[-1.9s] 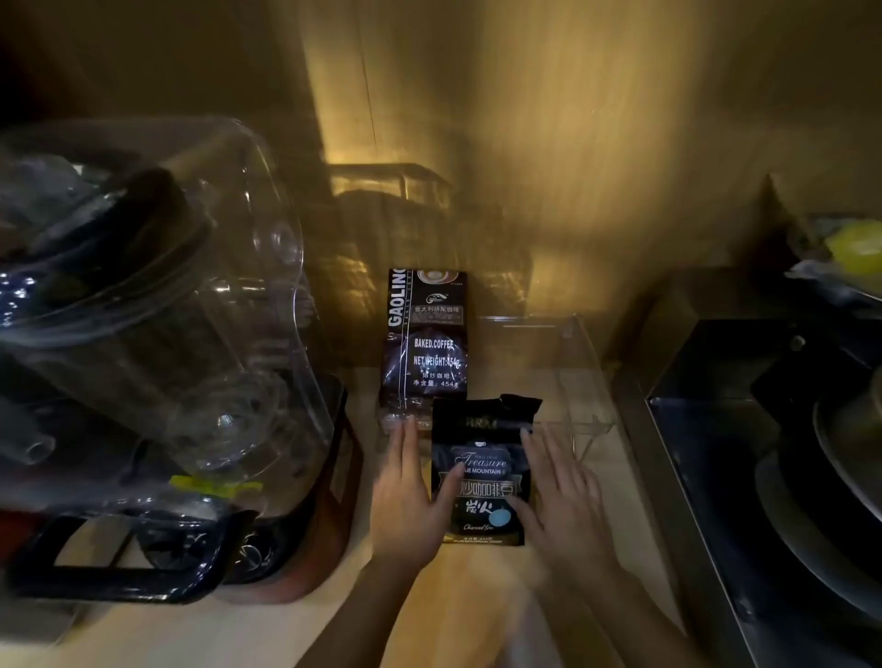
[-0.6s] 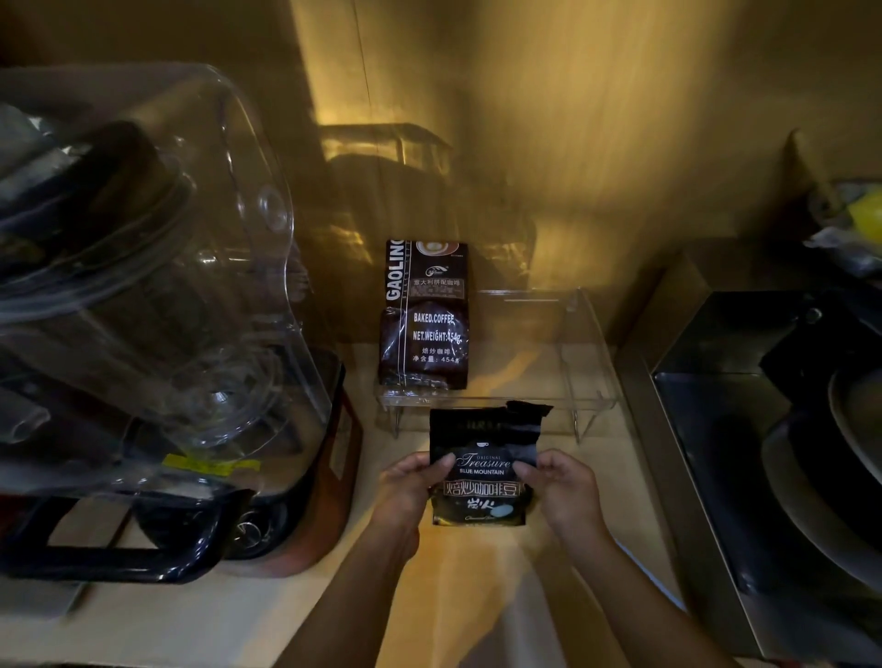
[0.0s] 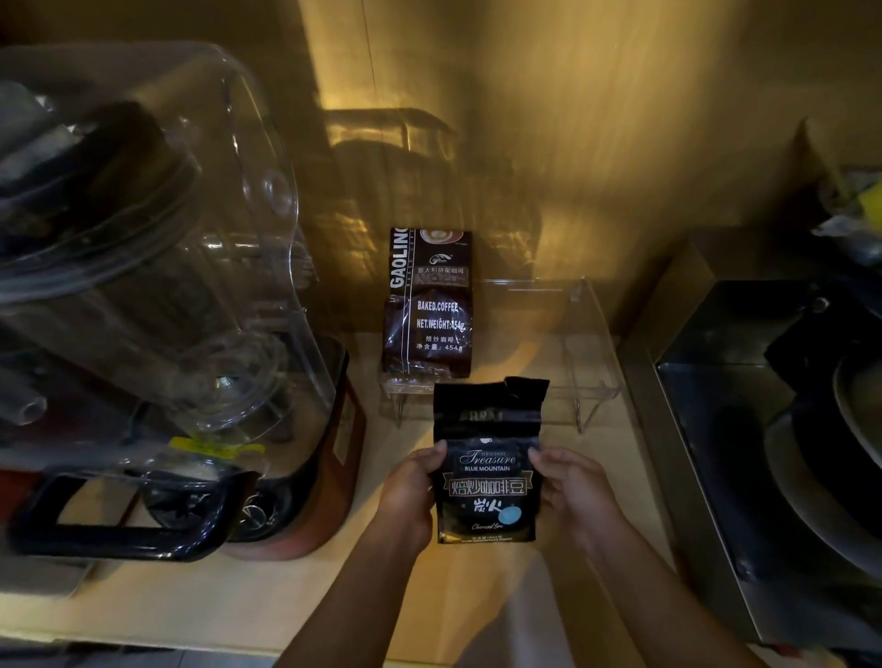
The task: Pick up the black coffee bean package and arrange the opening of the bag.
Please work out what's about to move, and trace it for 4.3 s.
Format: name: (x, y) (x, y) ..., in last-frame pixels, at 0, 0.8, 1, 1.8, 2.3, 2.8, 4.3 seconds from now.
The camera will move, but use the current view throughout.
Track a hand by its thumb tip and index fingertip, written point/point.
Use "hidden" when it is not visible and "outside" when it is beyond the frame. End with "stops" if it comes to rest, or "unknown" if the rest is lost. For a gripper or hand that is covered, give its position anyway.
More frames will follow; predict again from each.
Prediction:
black coffee bean bag: (487, 468) (490, 501) (489, 506) (493, 491) (485, 437) (488, 440) (492, 427)
left hand: (448, 446)/(457, 451) (482, 506)/(478, 465) (472, 487)/(475, 477) (486, 452)/(486, 446) (466, 377)/(482, 372) (462, 392)/(470, 389) (457, 417)/(456, 417)
right hand: (524, 457)/(528, 456) (492, 505)/(505, 462) (499, 494)/(503, 466) (503, 459)/(508, 446) (522, 390)/(521, 378) (517, 399)/(517, 395) (527, 424)/(531, 418)

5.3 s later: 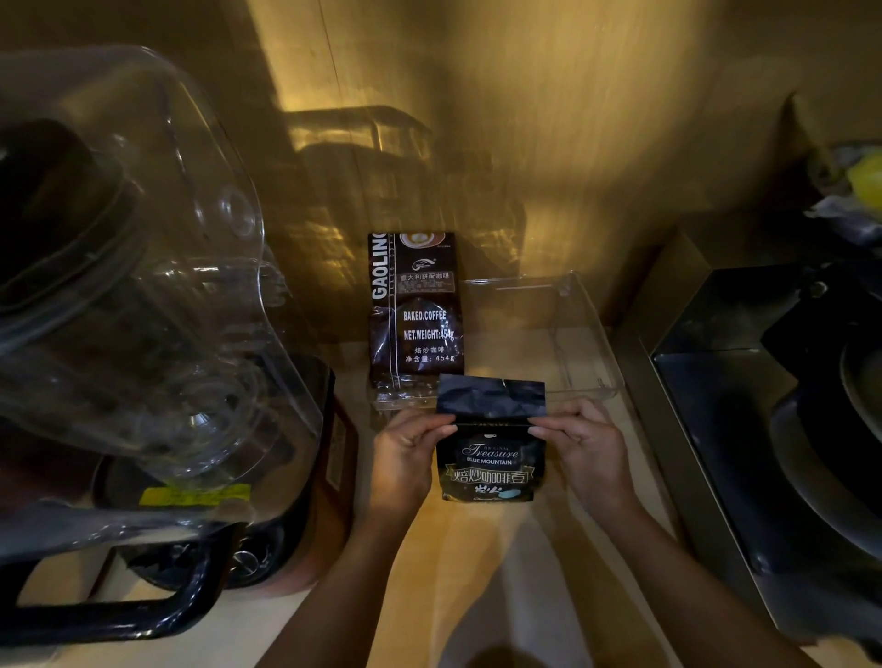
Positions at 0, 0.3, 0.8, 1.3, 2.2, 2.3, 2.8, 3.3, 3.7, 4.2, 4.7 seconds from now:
black coffee bean bag: (489, 446) (488, 455) (505, 468) (511, 465) (487, 459) (476, 460) (474, 465) (495, 462) (515, 473) (496, 470) (501, 472)
left hand: (445, 425)/(450, 413) (447, 431)/(450, 433) (505, 431)/(502, 431) (500, 442)/(500, 436) (435, 427)/(439, 428) (437, 427)/(441, 429) (431, 434)/(435, 438) (440, 430)/(442, 435) (510, 435)/(513, 434) (455, 435)/(455, 437) (479, 436)/(479, 433)
right hand: (531, 429)/(528, 412) (531, 431)/(525, 430) (520, 437)/(519, 441) (536, 431)/(533, 439) (514, 427)/(506, 418) (487, 428)/(480, 427) (496, 439)/(485, 430) (546, 419)/(544, 420) (528, 422)/(537, 431) (546, 425)/(552, 433) (547, 431)/(555, 440)

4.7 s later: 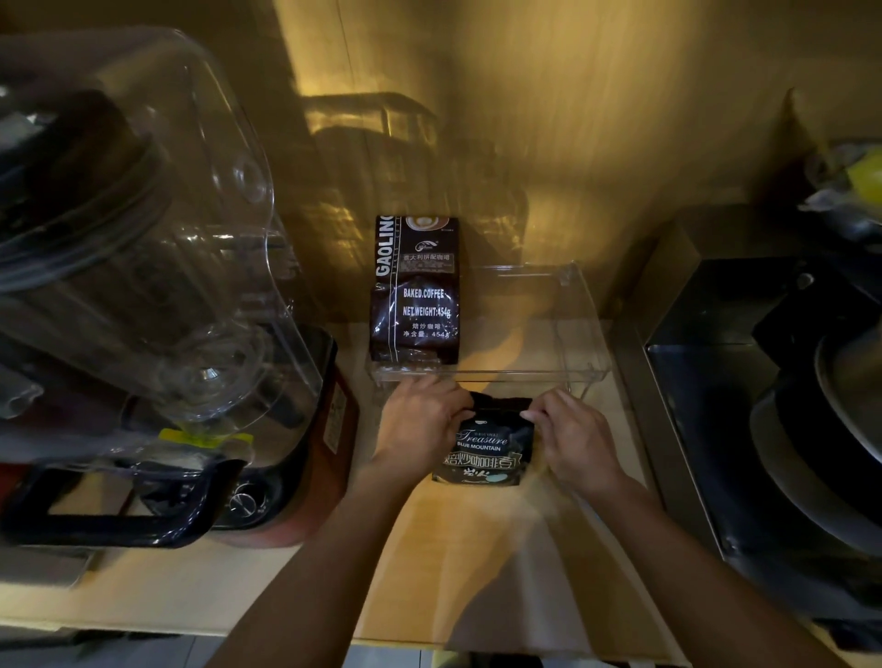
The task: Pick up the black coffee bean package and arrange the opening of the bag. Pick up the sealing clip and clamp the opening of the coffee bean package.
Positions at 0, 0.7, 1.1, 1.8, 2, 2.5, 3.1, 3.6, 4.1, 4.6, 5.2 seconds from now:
black coffee bean bag: (485, 442) (499, 448) (501, 447) (502, 449) (501, 451) (496, 453) (490, 451) stops
light blue sealing clip: (593, 498) (593, 498) (605, 506) (587, 449) (580, 446) (570, 445) (569, 443) (589, 420) (561, 418) (547, 411) (513, 409)
left hand: (467, 407)/(467, 404) (517, 409)/(518, 414) (516, 411)/(518, 417) (524, 429)/(530, 414) (539, 435)/(534, 417) (523, 415)/(526, 420) (516, 403)/(520, 412) (491, 409)/(502, 408) (489, 408)/(495, 405) (469, 405)/(475, 399) (488, 412)/(486, 406)
right hand: (531, 406)/(539, 415) (590, 462)/(590, 449) (597, 519)/(605, 512) (581, 456)/(579, 448) (568, 453)/(567, 442) (571, 466)/(559, 439) (566, 465)/(570, 460) (587, 449)/(593, 443) (566, 442)/(563, 404) (553, 434)/(553, 414) (516, 426)/(516, 405)

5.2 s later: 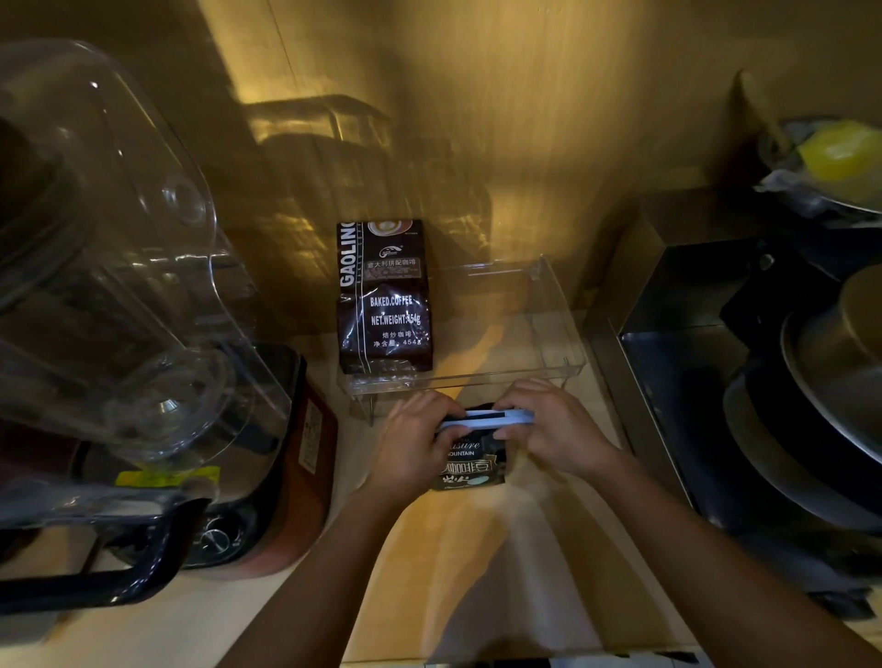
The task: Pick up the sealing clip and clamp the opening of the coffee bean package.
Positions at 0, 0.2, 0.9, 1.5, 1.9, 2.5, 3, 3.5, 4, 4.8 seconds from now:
light blue sealing clip: (487, 419) (501, 418) (493, 423) (470, 426) (472, 429) (459, 424) (455, 426) (461, 430) (450, 430) (460, 431)
left hand: (466, 419)/(463, 413) (466, 418)/(464, 413) (465, 412)/(469, 418) (463, 416)/(469, 421) (474, 414)/(476, 418) (439, 431)/(439, 411) (428, 439)/(423, 415) (465, 428)/(459, 410) (467, 429)/(477, 416) (450, 432)/(452, 417)
right hand: (496, 429)/(494, 408) (513, 429)/(516, 412) (505, 427)/(508, 416) (489, 427)/(491, 418) (489, 425)/(490, 419) (488, 422)/(487, 412) (487, 424)/(489, 416) (486, 428)/(486, 420) (491, 431)/(487, 421) (471, 429)/(471, 419)

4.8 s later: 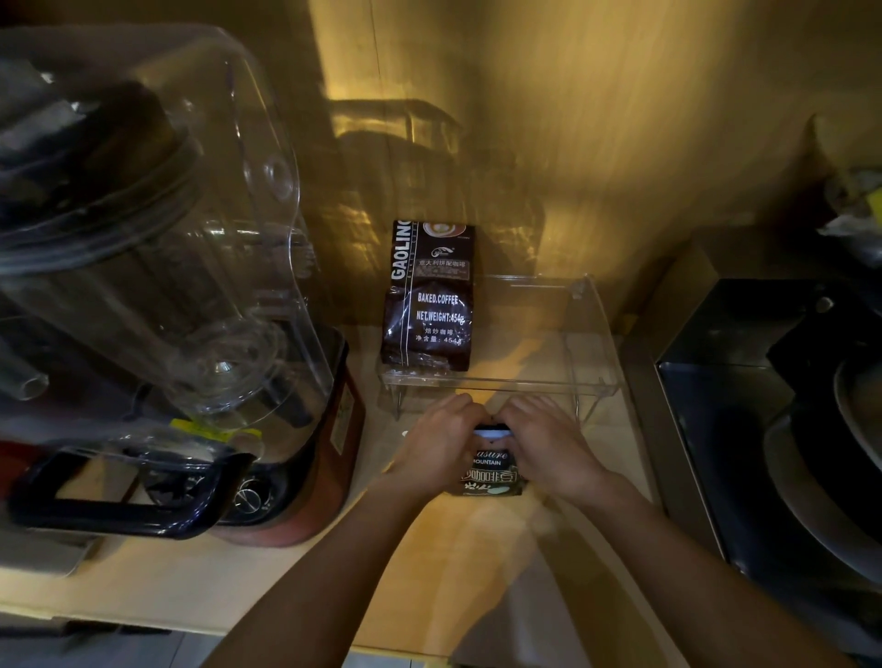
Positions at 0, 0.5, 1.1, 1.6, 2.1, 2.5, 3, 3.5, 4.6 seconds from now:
black coffee bean bag: (491, 463) (481, 461) (478, 456) (463, 461) (459, 459) (457, 459) (457, 457) (465, 456) (500, 453)
light blue sealing clip: (489, 432) (480, 432) (473, 425) (476, 426) (475, 424) (477, 419) (481, 423) (479, 419) (503, 419)
left hand: (480, 432)/(483, 418) (466, 433)/(461, 420) (439, 433)/(436, 417) (437, 437)/(435, 421) (438, 435)/(438, 415) (435, 427)/(437, 413) (431, 426)/(438, 415) (449, 429)/(439, 413) (487, 413)/(499, 403)
right hand: (501, 432)/(501, 422) (503, 434)/(502, 421) (497, 430)/(496, 413) (457, 434)/(455, 420) (461, 434)/(459, 421) (440, 429)/(441, 413) (457, 430)/(454, 425) (447, 422)/(453, 410) (501, 426)/(515, 415)

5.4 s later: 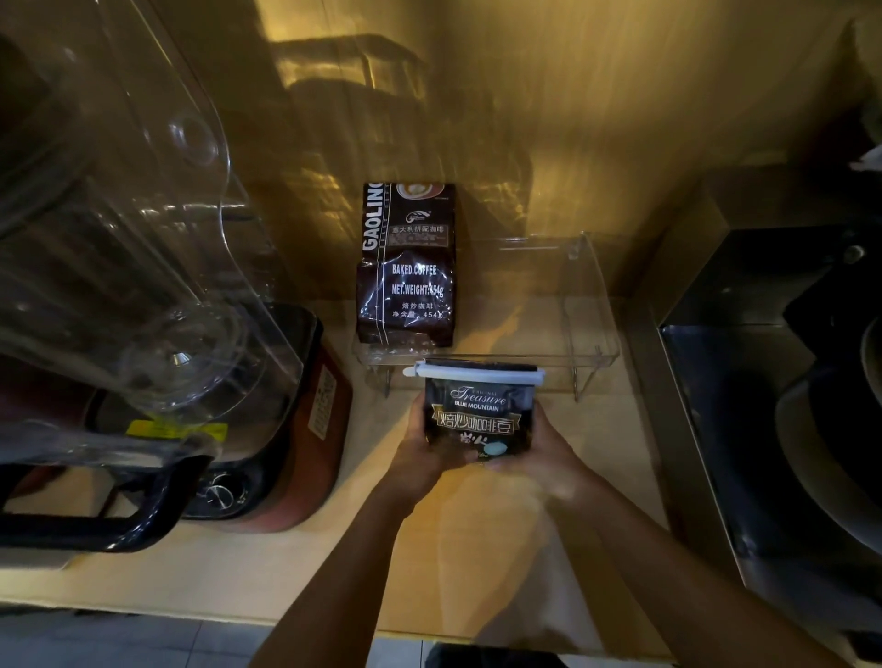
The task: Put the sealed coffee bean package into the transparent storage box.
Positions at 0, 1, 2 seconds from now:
black coffee bean bag: (478, 409) (548, 302) (518, 215)
light blue sealing clip: (475, 373) (551, 247) (515, 168)
left hand: (473, 462)/(446, 397) (519, 364)/(497, 285) (499, 232)/(468, 217)
right hand: (492, 471)/(501, 404) (535, 379)/(556, 299) (527, 278)/(547, 223)

